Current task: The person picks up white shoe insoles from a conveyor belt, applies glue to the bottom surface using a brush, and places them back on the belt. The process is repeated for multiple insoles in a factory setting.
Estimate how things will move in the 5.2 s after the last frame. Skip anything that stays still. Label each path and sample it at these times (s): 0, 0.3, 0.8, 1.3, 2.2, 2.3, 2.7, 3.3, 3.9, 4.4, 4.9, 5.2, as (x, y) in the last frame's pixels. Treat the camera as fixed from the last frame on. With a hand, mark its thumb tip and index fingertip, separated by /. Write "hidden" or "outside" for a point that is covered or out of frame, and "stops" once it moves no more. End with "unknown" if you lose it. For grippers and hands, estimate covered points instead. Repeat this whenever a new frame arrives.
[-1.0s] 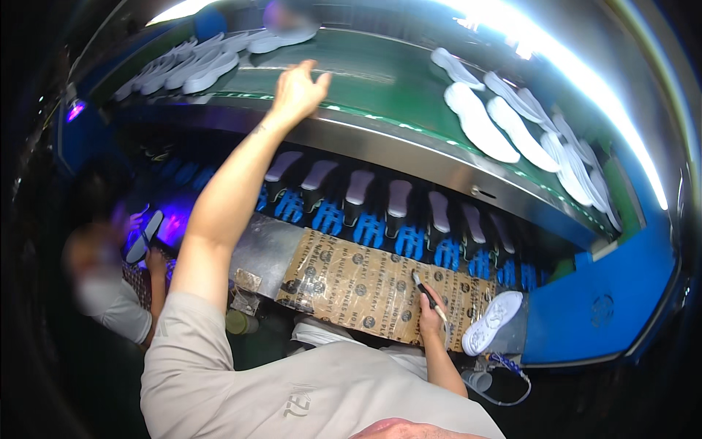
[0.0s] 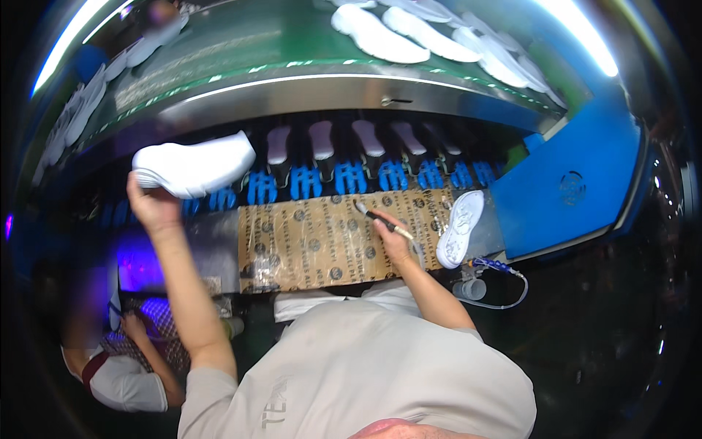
white shoe sole: (194, 167) (291, 262) (308, 250) (290, 232) (302, 201) (305, 204) (302, 220) (281, 226) (274, 132) (338, 37) stops
white shoe sole: hidden hidden hidden hidden hidden hidden hidden hidden (164, 29) (164, 29) (158, 37) (142, 41)
black glue brush with hose: (383, 221) (374, 218) (312, 230) (317, 239) (332, 271) (328, 250) (343, 256) (366, 228) (400, 202) (365, 231) (360, 247) (360, 250)
left hand: (132, 174)/(150, 153) (258, 231)/(293, 224) (269, 221)/(305, 211) (252, 204)/(291, 192) (295, 149)/(321, 165) (307, 153)/(320, 173) (326, 180)/(314, 193) (307, 186)/(299, 203) (271, 72)/(317, 85) (229, 48)/(218, 42) (140, 65)/(130, 51) (133, 67)/(117, 65)
right hand: (375, 223)/(374, 213) (365, 219)/(361, 212) (304, 233)/(297, 220) (308, 248)/(297, 235) (325, 287)/(311, 276) (319, 263)/(309, 248) (338, 269)/(323, 260) (352, 245)/(337, 232) (389, 210)/(385, 191) (357, 236)/(353, 223) (354, 252)/(350, 238) (353, 255)/(349, 241)

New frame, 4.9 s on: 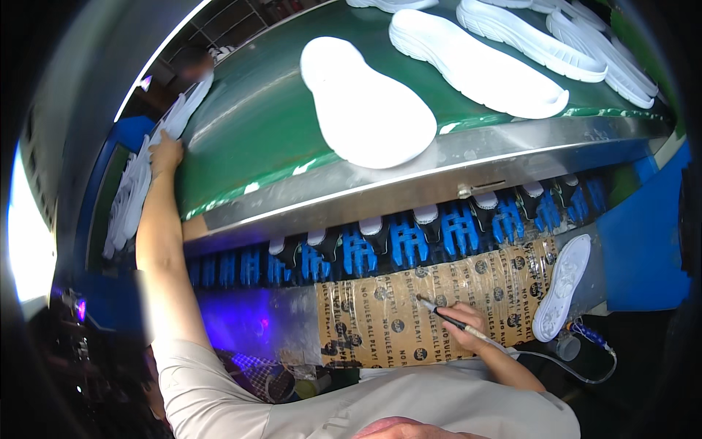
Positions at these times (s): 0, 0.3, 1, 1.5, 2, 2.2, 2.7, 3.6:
white shoe sole: (184, 109) (169, 118) (223, 214) (379, 376) (369, 362) (364, 366) (333, 361) (358, 385)
black glue brush with hose: (451, 319) (451, 323) (451, 305) (453, 314) (390, 337) (388, 353) (391, 384) (409, 379)
left hand: (178, 141)/(162, 130) (171, 146)/(153, 147) (170, 290)/(165, 251) (344, 320)/(387, 312) (336, 305)/(375, 289) (328, 305)/(368, 288) (292, 293)/(342, 276) (403, 274)/(402, 273)
right hand: (445, 324)/(440, 311) (442, 327)/(439, 314) (442, 310)/(439, 297) (443, 318)/(437, 306) (386, 345)/(372, 334) (381, 357)/(365, 352) (379, 389)/(363, 385) (396, 393)/(383, 380)

